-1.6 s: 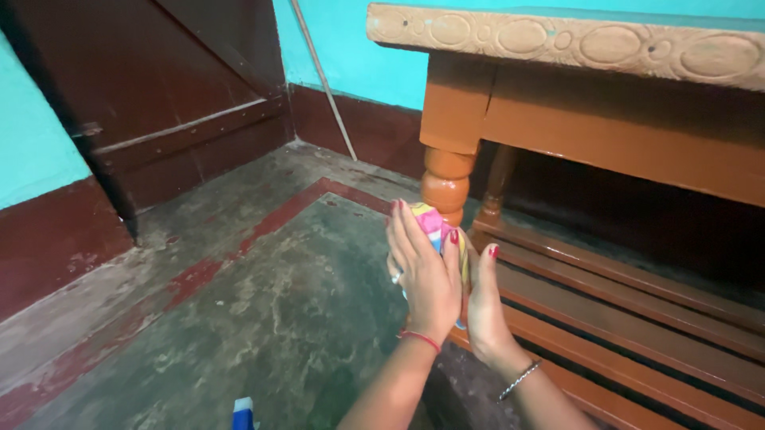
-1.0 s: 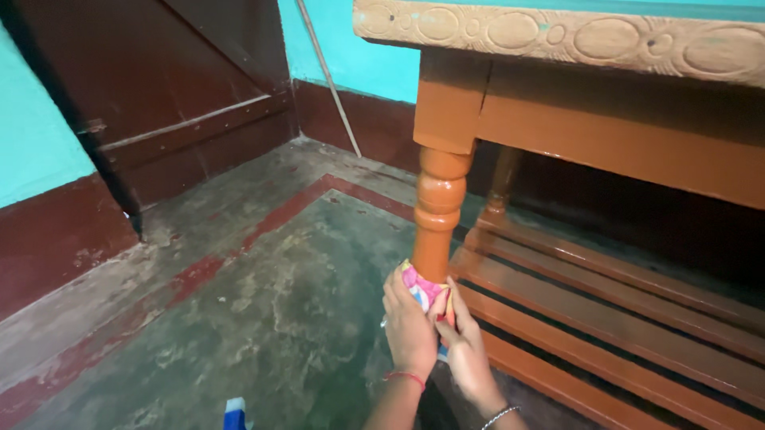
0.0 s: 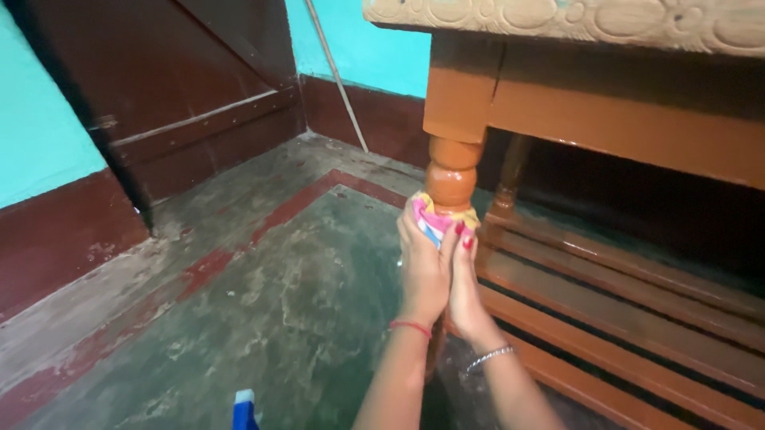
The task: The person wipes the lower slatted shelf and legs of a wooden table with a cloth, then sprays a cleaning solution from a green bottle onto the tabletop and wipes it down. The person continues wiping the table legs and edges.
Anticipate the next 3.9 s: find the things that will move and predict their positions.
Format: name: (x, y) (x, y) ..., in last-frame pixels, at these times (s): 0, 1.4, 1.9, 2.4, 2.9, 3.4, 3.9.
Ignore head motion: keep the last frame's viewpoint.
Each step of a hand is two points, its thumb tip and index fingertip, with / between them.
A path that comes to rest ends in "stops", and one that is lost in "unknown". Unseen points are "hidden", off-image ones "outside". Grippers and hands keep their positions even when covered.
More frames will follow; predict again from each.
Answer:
multicolored striped cloth: (438, 222) (426, 293) (397, 277) (424, 246) (418, 311) (428, 327) (479, 236)
left hand: (456, 225)/(415, 196) (438, 296)/(403, 266) (398, 265)/(377, 241) (417, 193)/(446, 209) (408, 268)/(427, 279) (407, 309)/(413, 298) (405, 261)/(412, 247)
right hand: (471, 238)/(460, 217) (446, 298)/(437, 293) (471, 286)/(475, 274) (468, 291)/(463, 272) (477, 299)/(461, 279) (453, 321)/(460, 301) (496, 232)/(508, 208)

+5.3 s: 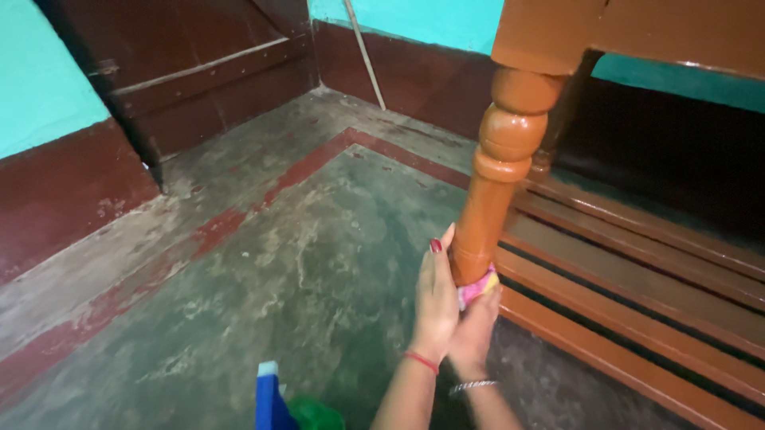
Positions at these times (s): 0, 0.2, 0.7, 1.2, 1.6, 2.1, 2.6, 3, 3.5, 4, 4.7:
multicolored striped cloth: (478, 288) (480, 302) (471, 303) (433, 323) (453, 299) (453, 308) (443, 316) (449, 316) (441, 332) (469, 335) (497, 335)
left hand: (436, 242)/(455, 227) (441, 248)/(453, 229) (440, 251)/(444, 229) (425, 325)/(417, 302) (464, 308)/(430, 280) (434, 274)/(441, 271) (425, 294)/(428, 284) (436, 306)/(422, 290) (427, 293)/(435, 290) (468, 331)/(445, 313) (455, 309)/(453, 299)
right hand: (447, 292)/(484, 271) (446, 290)/(454, 265) (455, 303)/(466, 291) (452, 319)/(435, 315) (543, 275)/(513, 255) (504, 272)/(494, 243) (500, 271)/(484, 245) (504, 273)/(489, 245) (505, 280)/(492, 251) (506, 346)/(491, 333) (507, 336)/(509, 319)

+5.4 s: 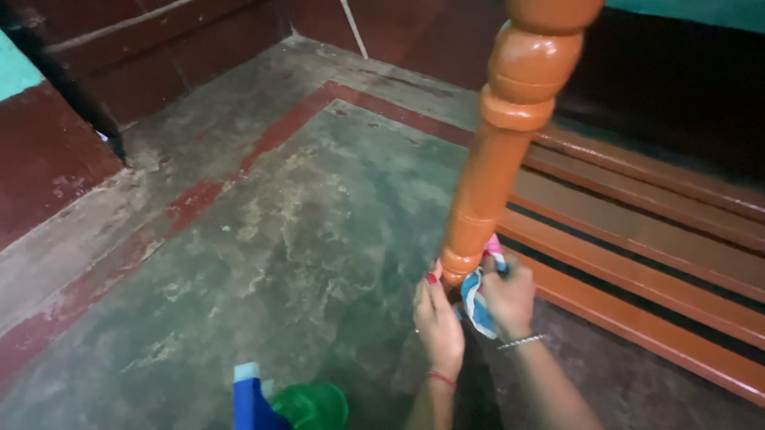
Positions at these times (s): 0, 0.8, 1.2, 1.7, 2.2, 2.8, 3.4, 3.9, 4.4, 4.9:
multicolored striped cloth: (482, 290) (488, 358) (473, 304) (459, 335) (453, 346) (446, 349) (421, 291) (421, 310) (440, 303) (444, 316)
left hand: (431, 276)/(438, 262) (425, 287)/(453, 270) (430, 291)/(449, 273) (425, 296)/(437, 277) (429, 292)/(437, 271) (445, 341)/(410, 324) (425, 296)/(415, 282) (398, 293)/(394, 276) (466, 300)/(412, 268) (460, 296)/(427, 283)
right hand: (488, 260)/(489, 262) (493, 332)/(503, 318) (481, 310)/(489, 288) (475, 288)/(463, 273) (464, 317)/(450, 311) (486, 315)/(482, 304) (437, 261)/(447, 243) (432, 257)/(446, 229) (436, 254)/(448, 228) (442, 254)/(453, 232)

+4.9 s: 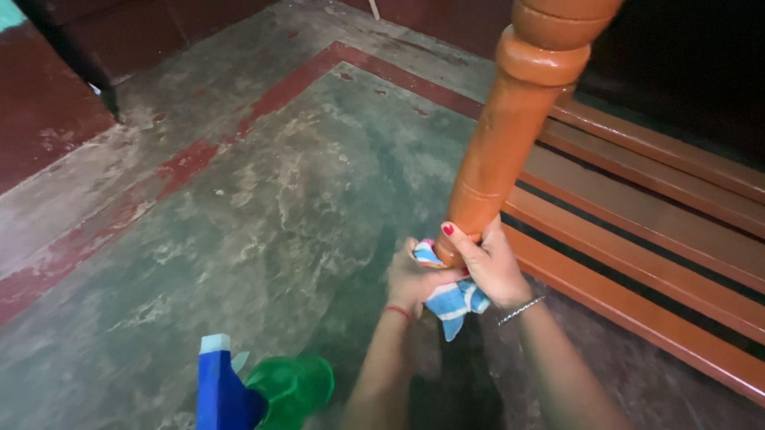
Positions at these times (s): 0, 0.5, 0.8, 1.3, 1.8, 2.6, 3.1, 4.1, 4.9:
multicolored striped cloth: (447, 290) (433, 291) (452, 270) (449, 279) (436, 266) (447, 241) (443, 258) (456, 277) (456, 306)
left hand: (465, 271)/(431, 257) (430, 276)/(392, 261) (490, 281)/(426, 238) (454, 278)/(446, 256) (441, 256)/(421, 238) (441, 235)/(447, 222) (434, 248)/(449, 247) (446, 244)/(458, 257) (467, 320)/(420, 290)
right hand: (450, 228)/(462, 205) (455, 227)/(468, 201) (461, 226)/(471, 209) (466, 232)/(475, 211) (464, 228)/(474, 211) (464, 233)/(474, 215) (468, 230)/(476, 216) (479, 238)/(483, 231) (466, 234)/(479, 212)

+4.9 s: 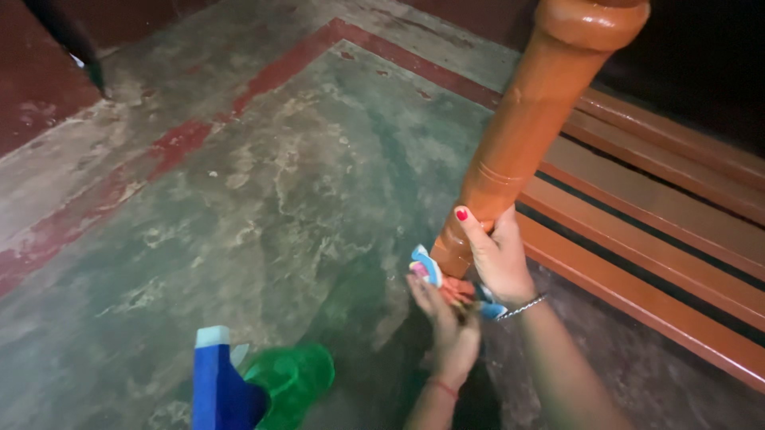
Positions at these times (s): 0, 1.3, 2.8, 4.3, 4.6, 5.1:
left hand: (460, 300)/(413, 270) (471, 279)/(444, 247) (423, 278)/(424, 252) (417, 277)/(425, 247) stops
right hand: (462, 212)/(475, 189) (462, 215)/(472, 199) (456, 272)/(470, 251) (445, 280)/(472, 256) (439, 277)/(450, 254) (445, 286)/(456, 274)

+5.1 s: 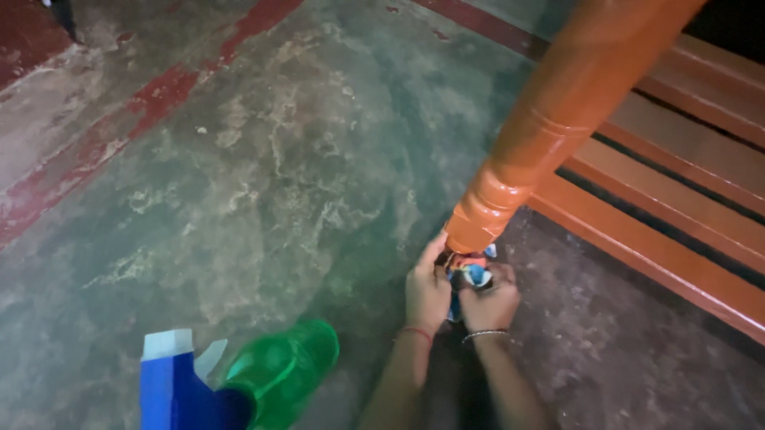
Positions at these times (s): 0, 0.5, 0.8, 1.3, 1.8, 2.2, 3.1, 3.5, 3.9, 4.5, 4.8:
multicolored striped cloth: (470, 272) (489, 287) (473, 253) (490, 268) (476, 256) (469, 267) (447, 260) (463, 267) (461, 272) (463, 214) (481, 246)
left hand: (435, 264)/(444, 230) (435, 263)/(444, 231) (439, 260)/(444, 237) (432, 263)/(441, 231) (431, 261)/(438, 226) (431, 260)/(439, 226) (475, 290)/(424, 249) (494, 261)/(459, 226) (483, 274)/(459, 243) (491, 239)/(457, 188) (487, 268)/(480, 209)
right hand: (462, 275)/(475, 263) (483, 286)/(509, 265) (451, 262)/(500, 230) (492, 255)/(490, 238) (487, 227)/(479, 218) (470, 268)/(478, 253) (496, 235)/(557, 188) (481, 230)/(507, 188) (486, 238)/(520, 191) (499, 242)/(537, 180) (527, 269)/(532, 230)

